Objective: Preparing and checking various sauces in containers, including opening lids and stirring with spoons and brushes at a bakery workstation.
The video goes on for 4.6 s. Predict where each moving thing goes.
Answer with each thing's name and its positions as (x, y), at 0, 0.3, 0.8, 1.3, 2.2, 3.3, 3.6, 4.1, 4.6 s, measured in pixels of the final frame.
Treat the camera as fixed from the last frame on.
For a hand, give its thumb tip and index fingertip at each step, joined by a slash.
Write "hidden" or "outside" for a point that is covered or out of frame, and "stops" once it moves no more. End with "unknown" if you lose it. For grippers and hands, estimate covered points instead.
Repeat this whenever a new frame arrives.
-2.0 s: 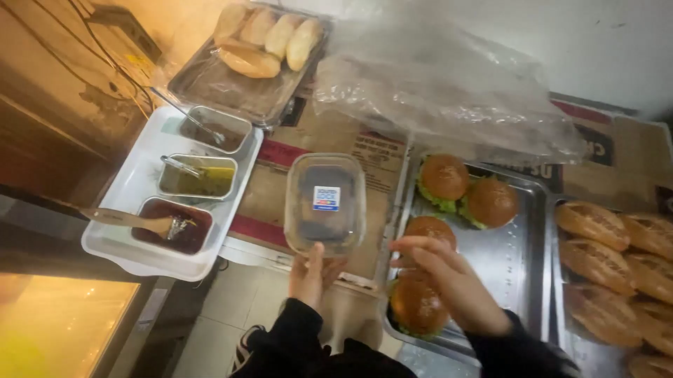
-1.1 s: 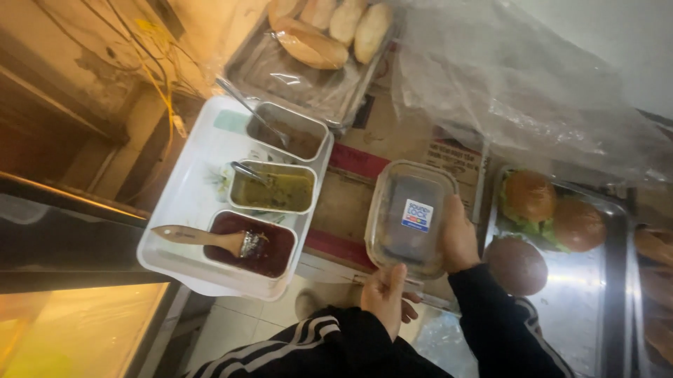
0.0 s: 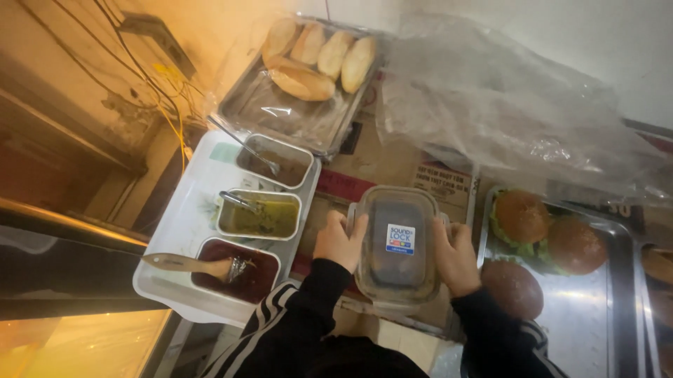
clear rectangular plastic food container: (399, 248) (399, 246) (399, 246) (399, 246) (399, 246) (398, 245) (387, 253) (384, 249) (382, 247)
clear snap-lock lid with label: (400, 244) (397, 243) (398, 241) (406, 232) (391, 131) (393, 163) stops
left hand: (365, 214)/(345, 225) (349, 245)/(340, 249) (390, 298)/(403, 311) (401, 301)/(417, 321) (331, 162)/(334, 134) (351, 237)/(345, 225) (349, 255)/(339, 243) (360, 283)/(345, 268) (370, 296)/(366, 283)
right hand: (437, 218)/(445, 229) (425, 173)/(420, 187) (371, 174)/(396, 187) (382, 153)/(398, 164) (471, 118)/(467, 107) (441, 195)/(448, 201) (437, 191)/(429, 201) (383, 178)/(379, 185) (363, 176)/(356, 181)

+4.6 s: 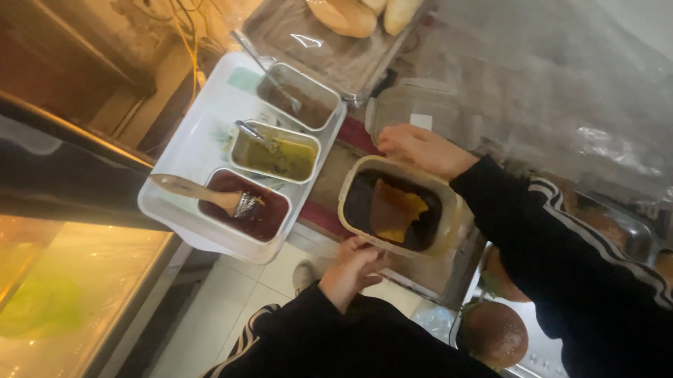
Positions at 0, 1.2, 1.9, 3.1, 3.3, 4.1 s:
clear rectangular plastic food container: (397, 207) (403, 210) (403, 226) (55, 154) (48, 145) (109, 148)
metal spoon: (257, 135) (257, 135) (257, 135) (252, 124) (251, 122) (304, 153)
left hand: (373, 253)/(370, 240) (348, 212)/(341, 213) (325, 227)/(329, 202) outside/(70, 133) outside/(72, 120) (36, 154)/(101, 124)
right hand: (391, 129)/(380, 134) (459, 207)/(441, 204) (480, 241)/(447, 239) (242, 130)/(245, 126) (234, 120)/(240, 124) (318, 171)/(325, 176)

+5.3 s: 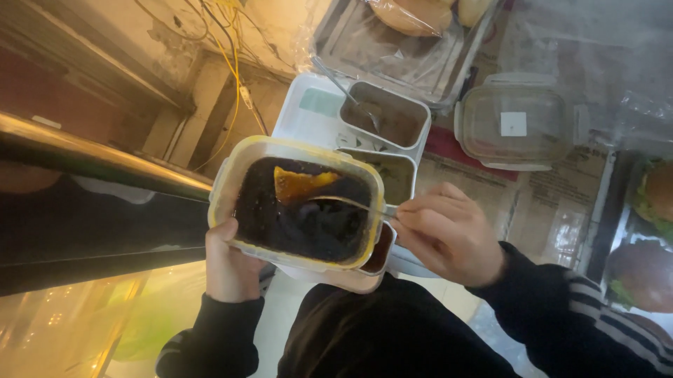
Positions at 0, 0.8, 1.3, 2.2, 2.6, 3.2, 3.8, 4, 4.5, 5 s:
clear rectangular plastic food container: (298, 203) (297, 187) (293, 173) (279, 175) (280, 177) (287, 171) (288, 165) (291, 163) (291, 160) (297, 155)
metal spoon: (361, 206) (369, 193) (397, 164) (422, 178) (425, 186) (430, 193) (437, 189) (437, 187) stops
left hand: (234, 207)/(247, 181) (240, 193)/(245, 173) (238, 199)/(234, 186) (224, 172)/(232, 169) (228, 169)/(231, 169) (239, 157)/(228, 153) (254, 149)/(223, 142) (261, 142)/(228, 141) (249, 149)/(240, 130) (258, 142)/(248, 120)
right hand: (398, 228)/(397, 229) (408, 182)/(409, 191) (456, 160)/(464, 167) (450, 200)/(450, 203) (442, 210)/(447, 211) (456, 217)/(459, 219) (466, 213)/(466, 220) (467, 209)/(467, 215) stops

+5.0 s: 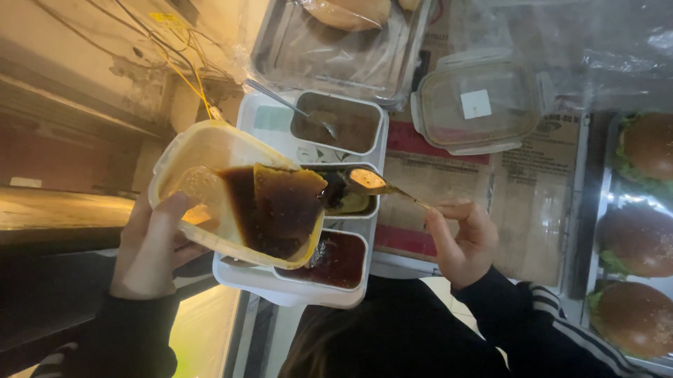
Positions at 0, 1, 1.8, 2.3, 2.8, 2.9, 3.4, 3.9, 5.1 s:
clear rectangular plastic food container: (239, 194) (240, 191) (246, 193) (244, 205) (242, 204) (242, 204) (232, 193) (235, 206) (483, 229)
metal spoon: (394, 191) (393, 185) (393, 187) (395, 186) (389, 184) (384, 184) (386, 191) (417, 157) (561, 223)
left hand: (183, 197)/(182, 167) (181, 195)/(180, 161) (187, 193)/(188, 161) (178, 213)/(189, 197) (177, 212)/(189, 202) (179, 211)/(190, 200) (170, 195)/(179, 185) (170, 235)/(184, 187) (437, 242)/(403, 207)
right hand: (430, 212)/(434, 216) (435, 207)/(439, 211) (432, 208)/(438, 210) (441, 198)/(440, 207) (431, 204)/(432, 212) (425, 209)/(427, 211) (422, 224)/(427, 227) (485, 182)/(490, 198) (646, 241)/(652, 237)

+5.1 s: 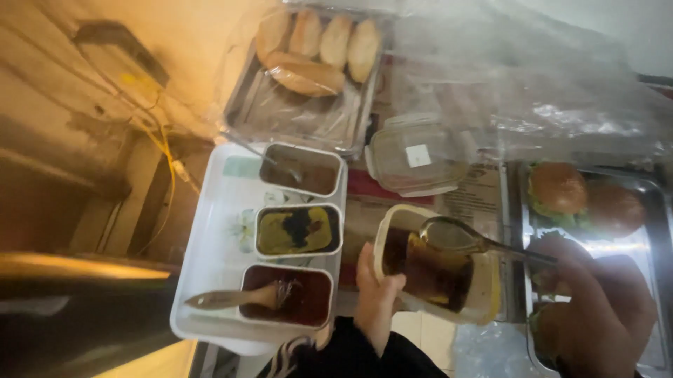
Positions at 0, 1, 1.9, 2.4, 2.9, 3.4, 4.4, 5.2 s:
clear rectangular plastic food container: (436, 264) (433, 246) stops
clear snap-lock lid with label: (419, 156) (419, 156) (419, 156) (419, 156) (420, 153) (508, 181) (577, 293) (437, 246)
metal spoon: (492, 248) (371, 226) (326, 255) stops
left hand: (398, 277)/(365, 249) (379, 330)/(389, 314) (329, 364)/(353, 357) (404, 352)/(429, 343) (404, 329)/(409, 314) (372, 243)/(380, 233) (427, 259)/(445, 274) (379, 233)/(361, 216)
right hand: (554, 256)/(557, 254) (414, 244)/(419, 245) (341, 288)/(343, 278) (499, 160)/(499, 160) (469, 142)/(468, 148) (557, 170)/(559, 163) (665, 246)/outside (498, 247)/(502, 230)

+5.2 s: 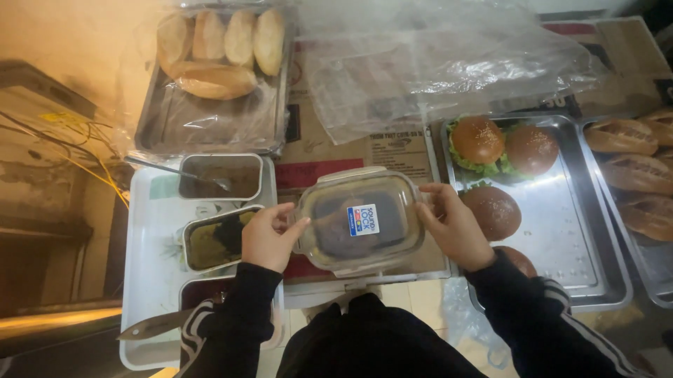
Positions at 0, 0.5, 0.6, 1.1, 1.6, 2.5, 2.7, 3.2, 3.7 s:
clear rectangular plastic food container: (361, 226) (361, 226) (361, 226) (361, 226) (361, 226) (361, 226) (357, 224) (364, 289) outside
clear snap-lock lid with label: (361, 220) (358, 220) (357, 220) (358, 220) (359, 220) (362, 221) (359, 222) (366, 286) outside
left hand: (307, 220)/(291, 207) (318, 230)/(298, 228) (315, 230)/(294, 226) (310, 214)/(289, 193) (353, 180)/(350, 178) (371, 286)/(357, 296) (376, 251)/(356, 239) (360, 351)/(321, 319) outside
right hand: (416, 208)/(420, 192) (409, 208)/(416, 208) (411, 208)/(416, 207) (391, 238)/(413, 199) (368, 268)/(373, 222) (388, 181)/(380, 158) (367, 181)/(365, 183) (388, 239)/(390, 239) outside

